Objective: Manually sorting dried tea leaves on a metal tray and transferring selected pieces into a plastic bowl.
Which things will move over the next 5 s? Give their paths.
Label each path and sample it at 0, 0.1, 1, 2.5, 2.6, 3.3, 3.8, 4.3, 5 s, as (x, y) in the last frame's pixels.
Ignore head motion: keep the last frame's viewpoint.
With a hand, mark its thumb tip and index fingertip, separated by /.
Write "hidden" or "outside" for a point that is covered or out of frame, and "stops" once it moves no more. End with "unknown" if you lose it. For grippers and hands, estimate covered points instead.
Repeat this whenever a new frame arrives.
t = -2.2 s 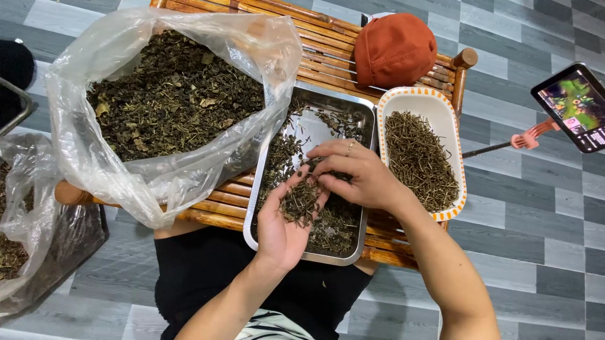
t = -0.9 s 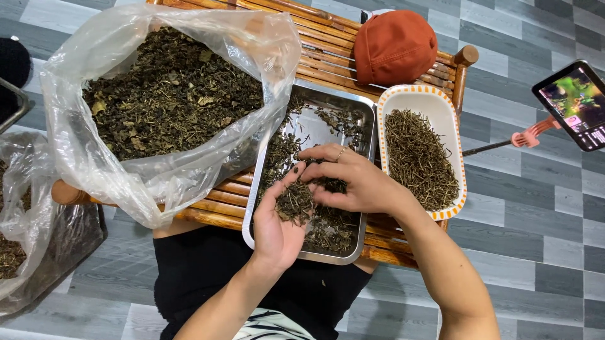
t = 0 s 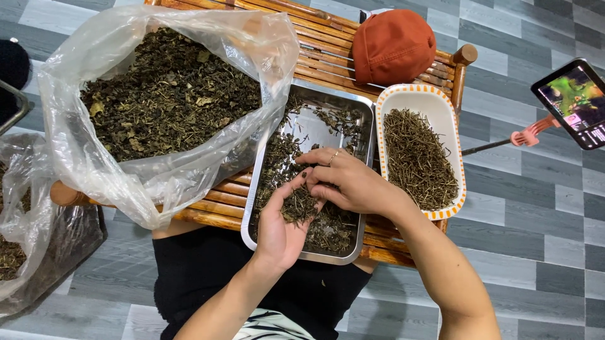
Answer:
left hand: (286, 182)/(307, 168) (286, 182)/(308, 168) (278, 181)/(303, 167) (288, 185)/(309, 165) (289, 185)/(310, 165) (289, 183)/(311, 166) (287, 183)/(310, 165) (263, 183)/(290, 160) (275, 185)/(298, 162)
right hand: (306, 190)/(312, 190) (309, 185)/(314, 188) (306, 183)/(309, 187) (387, 122)/(387, 125) (406, 118)/(405, 123) (433, 118)/(428, 119) (409, 107)/(408, 109) (293, 211)/(292, 186) (302, 200)/(297, 199)

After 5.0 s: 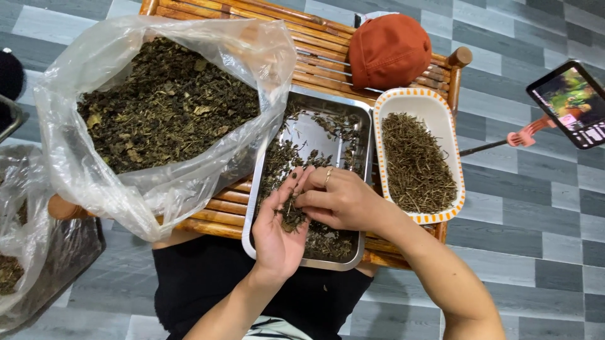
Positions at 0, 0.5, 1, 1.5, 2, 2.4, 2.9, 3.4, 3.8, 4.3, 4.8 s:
handful of dried tea leaves: (292, 213) (301, 211) (303, 217) (304, 220) (306, 219) (306, 222) (305, 223) (302, 221) (308, 216) hidden hidden
left hand: (275, 193)/(297, 169) (297, 196)/(308, 177) (306, 200)/(304, 193) (308, 202)/(306, 193) (310, 203)/(309, 193) (311, 205)/(309, 195) (307, 205)/(304, 197) (299, 203)/(307, 200) (309, 207)/(319, 181) (313, 205)/(309, 169) (312, 207)/(298, 169)
right hand: (302, 207)/(296, 206) (312, 194)/(313, 191) (314, 203)/(315, 198) (316, 198)/(318, 197) (318, 191)/(317, 193) (316, 188)/(319, 195) (316, 190)/(315, 195) (363, 155)/(359, 161) (404, 135)/(414, 132) (295, 217)/(305, 170) (299, 192)/(297, 180)

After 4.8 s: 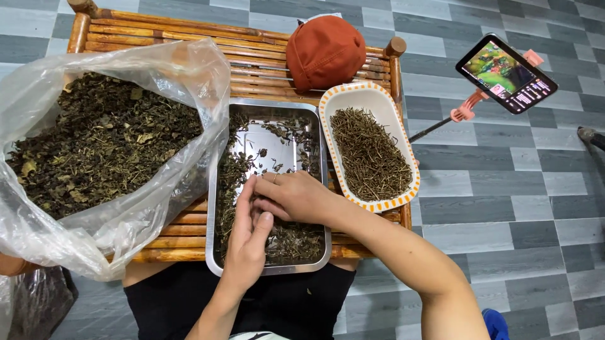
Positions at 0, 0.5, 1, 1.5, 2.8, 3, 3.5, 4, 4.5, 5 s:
handful of dried tea leaves: hidden hidden hidden hidden (271, 195) (266, 184) (263, 185) (261, 183) (253, 187) (261, 195)
left hand: (268, 214)/(252, 178) (227, 209)/(234, 177) (240, 245)/(241, 204) (241, 232)/(249, 196) (245, 194)/(259, 170) (231, 175)/(246, 158) (227, 169)/(246, 154) (226, 168)/(246, 148) (210, 178)/(230, 156) (215, 181)/(236, 155)
right hand: (258, 201)/(255, 190) (265, 200)/(262, 144) (233, 150)/(232, 119) (258, 155)/(258, 148) (304, 175)/(282, 159) (310, 166)/(287, 150) (317, 169)/(291, 153) (309, 177)/(288, 158) (303, 164)/(278, 140) (333, 184)/(304, 158)

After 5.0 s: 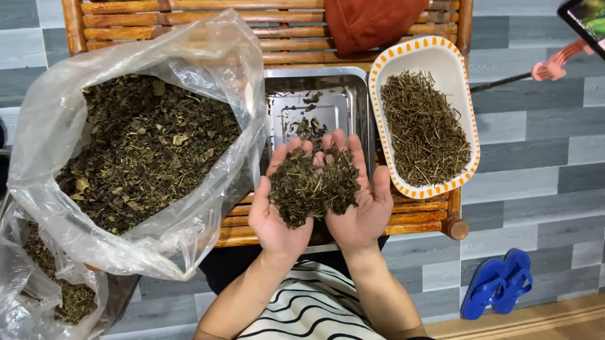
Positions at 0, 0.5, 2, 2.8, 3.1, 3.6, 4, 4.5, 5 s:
handful of dried tea leaves: (312, 184) (317, 184) (310, 197) (311, 197) (314, 194) (308, 185) (310, 185) (307, 193) (304, 203)
left hand: (265, 177)/(282, 143) (264, 175)/(287, 141) (284, 157)/(333, 149) (291, 157)/(336, 146) (292, 156)/(336, 145) (282, 161)/(319, 136) (283, 164)/(324, 139) (282, 174)/(323, 147) (287, 171)/(317, 168)
right hand: (387, 166)/(353, 136) (408, 172)/(369, 133) (381, 218)/(315, 196) (378, 217)/(316, 202) (382, 219)/(323, 207) (326, 282)/(300, 232) (319, 270)/(310, 214) (341, 248)/(328, 210) (301, 181)/(299, 184)

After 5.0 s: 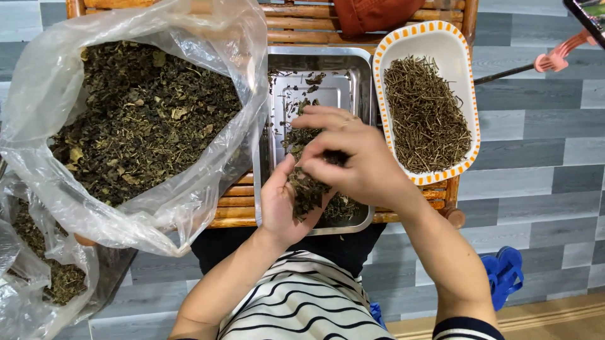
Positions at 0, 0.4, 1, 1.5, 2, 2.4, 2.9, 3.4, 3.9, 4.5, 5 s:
handful of dried tea leaves: (306, 186) (317, 170) (312, 170) (306, 169) (309, 168) (309, 170) hidden hidden hidden hidden hidden
left hand: (291, 153)/(322, 151) (293, 146)/(334, 128) (286, 147)/(327, 124) (284, 145)/(323, 121) (289, 144)/(331, 124) (288, 146)/(328, 125) (109, 82)/(157, 64) (168, 146)/(150, 75) (145, 145)/(128, 52) (134, 136)/(135, 95) (146, 104)/(137, 101)
right hand: (306, 160)/(304, 163) (445, 108)/(449, 85) (326, 216)/(320, 162) (308, 245)/(304, 185) (315, 249)/(305, 186) (352, 252)/(339, 181) (381, 228)/(358, 171) (341, 216)/(333, 174) (333, 203)/(330, 177) (331, 200)/(328, 178) (307, 217)/(323, 149)

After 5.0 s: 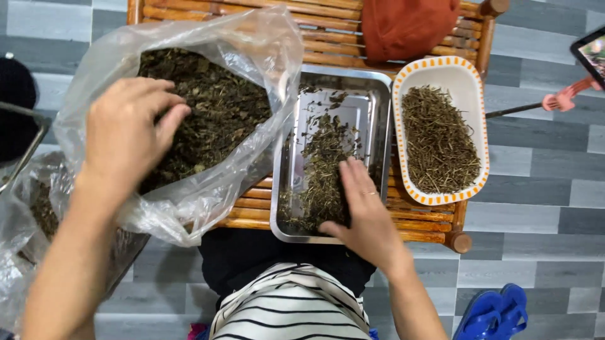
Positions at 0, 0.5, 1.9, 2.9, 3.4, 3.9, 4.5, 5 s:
handful of dried tea leaves: hidden (308, 199) (330, 179) (331, 180) (333, 178) (334, 181) (330, 187) (329, 187)
left hand: (188, 108)/(181, 104) (327, 201)/(325, 168) (310, 161)/(336, 146) (309, 166)/(336, 150) (309, 167)/(337, 151) (312, 170)/(340, 153) stops
right hand: (318, 228)/(340, 163) (312, 193)/(323, 170) (339, 204)/(338, 187) (344, 183)/(345, 169) (353, 182)/(355, 151) (341, 179)/(348, 149) (348, 166)/(339, 163) (351, 162)/(345, 156)

